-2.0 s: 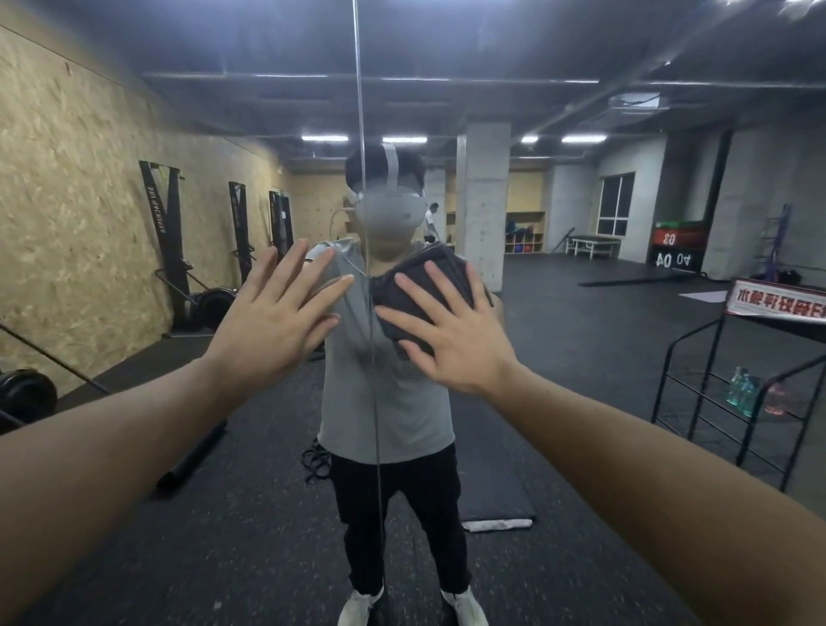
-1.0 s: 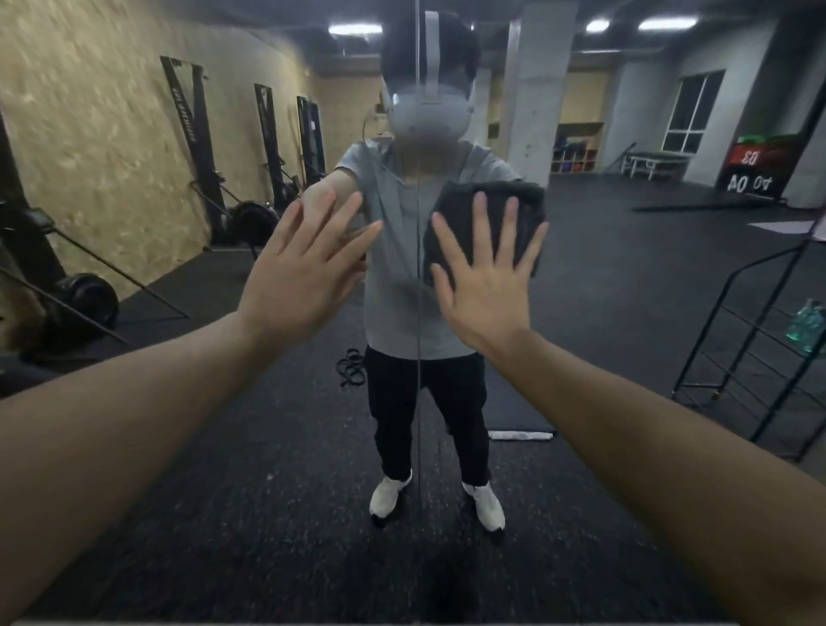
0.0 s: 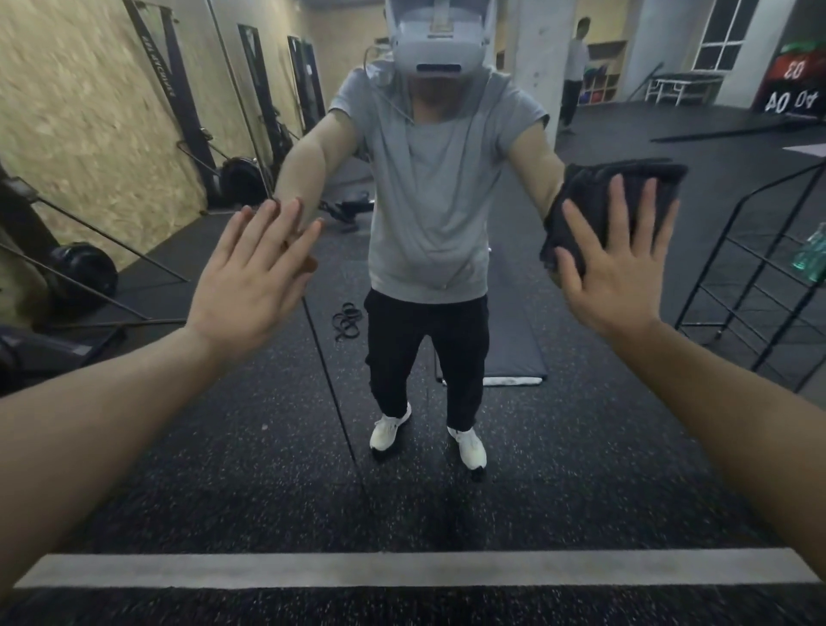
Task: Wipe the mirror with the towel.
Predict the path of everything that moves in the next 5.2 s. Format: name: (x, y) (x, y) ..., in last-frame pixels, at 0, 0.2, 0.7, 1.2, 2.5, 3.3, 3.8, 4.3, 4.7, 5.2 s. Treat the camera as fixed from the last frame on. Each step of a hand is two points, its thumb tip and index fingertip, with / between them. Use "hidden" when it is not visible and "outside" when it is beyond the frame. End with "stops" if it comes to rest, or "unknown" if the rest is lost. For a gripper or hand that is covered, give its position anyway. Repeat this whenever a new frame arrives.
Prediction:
dark gray folded towel: (613, 218) (576, 229) (355, 283) (485, 339) (538, 405) (385, 429) (451, 444) (542, 468) (416, 468) (433, 480)
left hand: (303, 264)/(303, 213) (289, 277)/(290, 229) (283, 320)/(273, 277) (327, 358)/(313, 322) (358, 421)/(359, 397) (325, 462)/(324, 439) (360, 479)/(362, 454) (365, 486)/(373, 465) (338, 493)/(344, 469) (361, 507)/(363, 476)
right hand: (561, 238)/(571, 191) (528, 240)/(551, 196) (322, 316)/(310, 278) (458, 355)/(455, 326) (509, 411)/(513, 384) (360, 447)/(353, 423) (430, 458)/(422, 441) (514, 467)/(538, 448) (391, 483)/(387, 462) (420, 499)/(406, 486)

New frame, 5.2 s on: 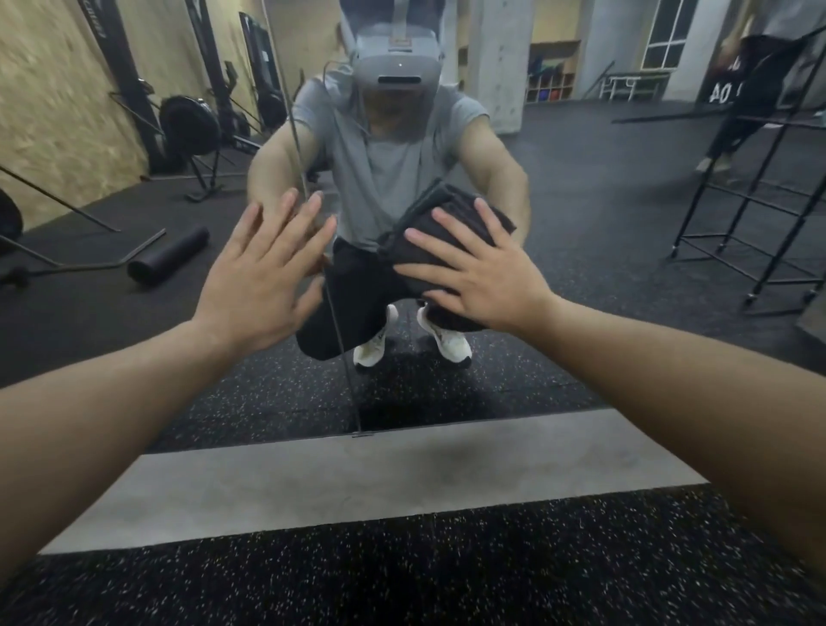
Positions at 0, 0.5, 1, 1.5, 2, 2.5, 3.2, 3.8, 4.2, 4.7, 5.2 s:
dark gray folded towel: (448, 236) (696, 223) (413, 269) (405, 305) (380, 379) (435, 369) (519, 339) (439, 363) (593, 345) (654, 324) (644, 329)
left hand: (320, 273)/(323, 211) (433, 270)/(452, 219) (309, 316)/(321, 261) (313, 325)/(312, 270) (314, 321)/(309, 279) (327, 358)/(326, 319) (351, 394)/(343, 345) (368, 395)/(370, 349) (436, 384)/(457, 347) (477, 387)/(498, 353) (472, 387)/(496, 354)
right hand: (426, 282)/(402, 250) (652, 233)/(694, 194) (383, 309)/(367, 273) (402, 347)/(371, 319) (386, 415)/(352, 398) (425, 407)/(397, 385) (494, 370)/(482, 343) (432, 396)/(409, 375) (551, 356)/(574, 321) (626, 313)/(671, 301) (630, 309)/(672, 306)

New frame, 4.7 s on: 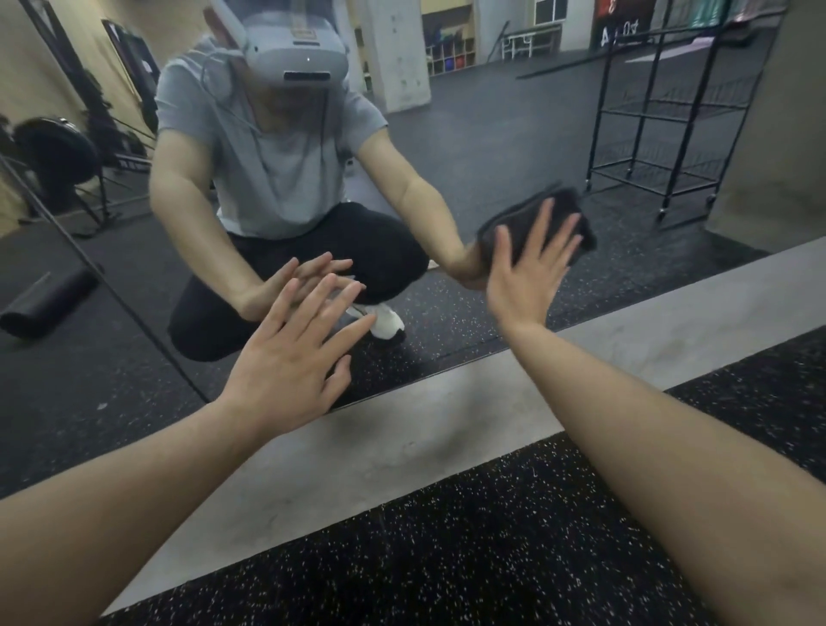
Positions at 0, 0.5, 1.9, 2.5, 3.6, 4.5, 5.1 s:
dark gray folded towel: (537, 234) (528, 241) (280, 389) (423, 353) (117, 445) (151, 366) (110, 354)
left hand: (343, 351)/(362, 304) (335, 352)/(357, 306) (193, 439)/(211, 388) (270, 428)/(295, 382) outside outside outside
right hand: (504, 226)/(550, 203) (505, 221)/(552, 208) (295, 421)/(247, 420) (439, 369)/(398, 373) (132, 474)/(95, 470) (163, 422)/(106, 409) (122, 403)/(67, 386)

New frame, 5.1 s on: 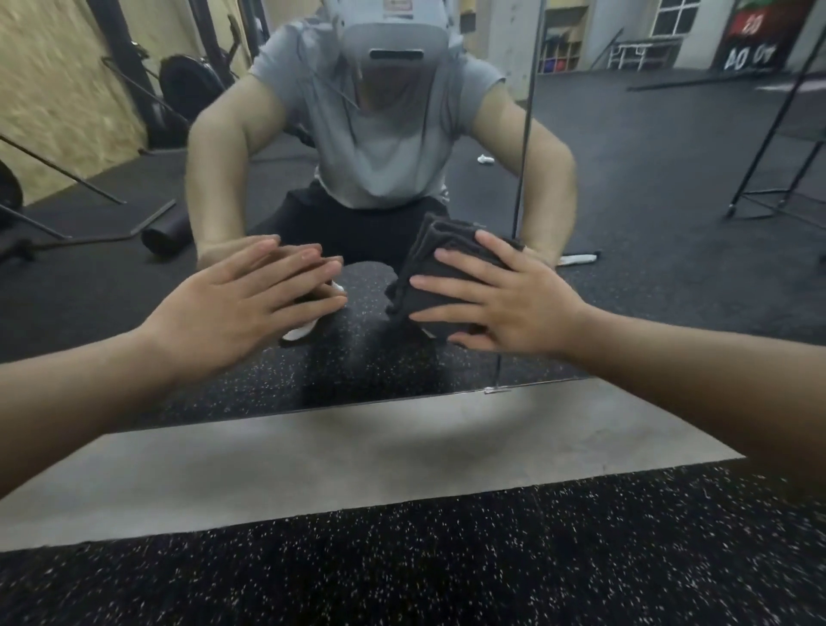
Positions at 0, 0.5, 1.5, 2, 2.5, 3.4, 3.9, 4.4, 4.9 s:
dark gray folded towel: (453, 272) (471, 86) (394, 25) outside (153, 51) (112, 293) outside (138, 353) (315, 377)
left hand: (275, 308)/(333, 278) (167, 218)/(190, 140) (53, 201)/(38, 107) outside outside outside outside (43, 392)/(34, 320) (188, 407)/(218, 352)
right hand: (446, 322)/(412, 294) (400, 108)/(427, 32) (317, 48)/outside outside (124, 116)/(102, 6) (123, 351)/(60, 323) outside (148, 403)/(93, 378) (322, 412)/(278, 398)

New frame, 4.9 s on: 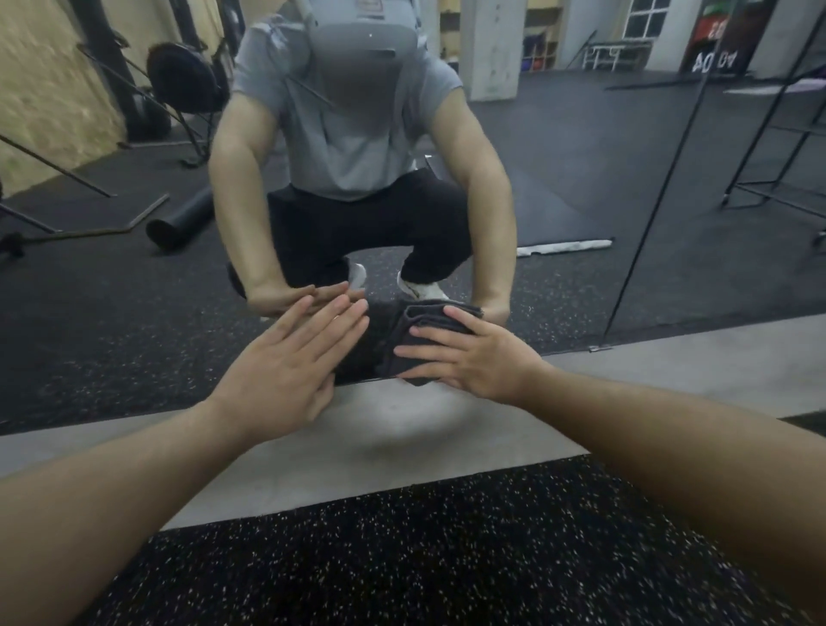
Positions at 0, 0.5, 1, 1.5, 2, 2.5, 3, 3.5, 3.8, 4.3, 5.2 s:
dark gray folded towel: (432, 338) (563, 283) (447, 122) (472, 184) (349, 48) (380, 260) (442, 246) (222, 300) (154, 90) (210, 196) outside
left hand: (327, 366)/(358, 309) (403, 354)/(437, 302) (316, 312)/(360, 239) (273, 296)/(312, 230) (176, 281)/(205, 200) (210, 333)/(247, 264) (232, 309)/(263, 248) (19, 256)/outside (14, 117)/outside (24, 77)/outside outside
right hand: (438, 374)/(401, 360) (541, 322)/(523, 291) (402, 197)/(390, 125) (443, 239)/(423, 190) (299, 124)/(272, 46) (385, 308)/(341, 284) (435, 301)/(397, 279) (239, 347)/(187, 332) (171, 169)/(106, 124) (234, 267)/(162, 240) (145, 51)/outside

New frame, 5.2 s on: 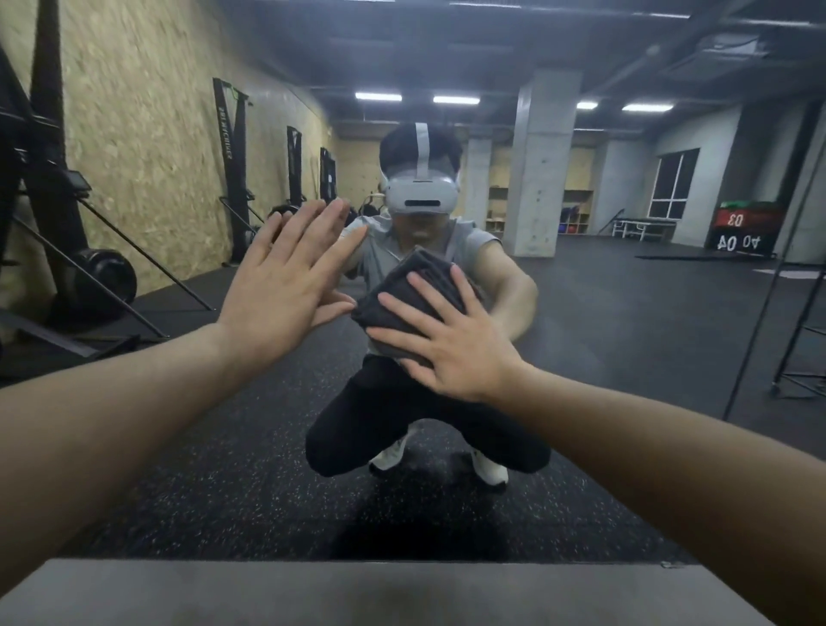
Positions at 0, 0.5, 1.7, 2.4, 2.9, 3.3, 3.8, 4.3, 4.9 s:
dark gray folded towel: (417, 303) (436, 269) (709, 185) (780, 150) (506, 130) (465, 179) (573, 117) (427, 118) (720, 125)
left hand: (350, 297)/(351, 219) (373, 248)/(374, 190) (565, 194)/(566, 143) (560, 154)/(565, 99) (422, 132)/(419, 77) (403, 149)/(401, 94) (383, 135)/(379, 77) (360, 131)/(351, 69) (548, 114)/(555, 62)
right hand: (402, 353)/(374, 317) (418, 312)/(394, 272) (651, 202)/(673, 149) (723, 162)/(751, 113) (454, 176)/(455, 112) (435, 220)/(414, 172) (513, 141)/(521, 83) (391, 174)/(369, 124) (659, 145)/(674, 87)

